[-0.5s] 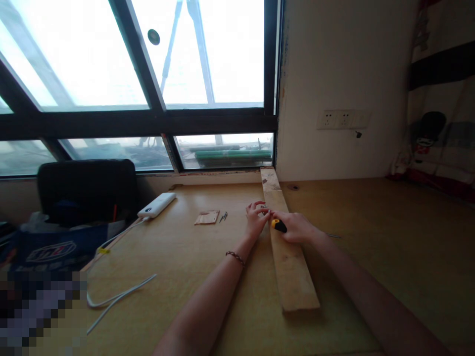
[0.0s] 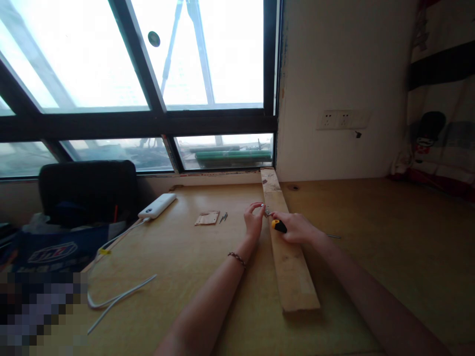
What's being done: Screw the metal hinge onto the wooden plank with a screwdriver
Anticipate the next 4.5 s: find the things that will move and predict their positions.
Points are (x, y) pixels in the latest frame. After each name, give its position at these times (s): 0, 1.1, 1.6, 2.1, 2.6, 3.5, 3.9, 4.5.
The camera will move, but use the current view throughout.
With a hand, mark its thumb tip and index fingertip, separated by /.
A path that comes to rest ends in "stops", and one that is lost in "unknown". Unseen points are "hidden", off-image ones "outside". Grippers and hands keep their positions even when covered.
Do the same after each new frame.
yellow and black screwdriver: (282, 226) (283, 227) (282, 226) (286, 229) (302, 227) (300, 233) (274, 238) (230, 222)
small metal hinge: (269, 215) (269, 215) (265, 213) (260, 211) (207, 218) stops
left hand: (264, 206)/(264, 206) (227, 217)/(224, 218) (265, 214)/(266, 218) (256, 213)/(253, 214) (203, 219)/(203, 220) (229, 211)/(228, 210) (275, 230)/(276, 236) (232, 220)/(228, 225)
right hand: (286, 233)/(272, 217) (286, 233)/(272, 217) (286, 233)/(273, 218) (288, 234)/(277, 216) (302, 229)/(299, 217) (292, 233)/(283, 227) (274, 250)/(260, 248) (277, 243)/(270, 233)

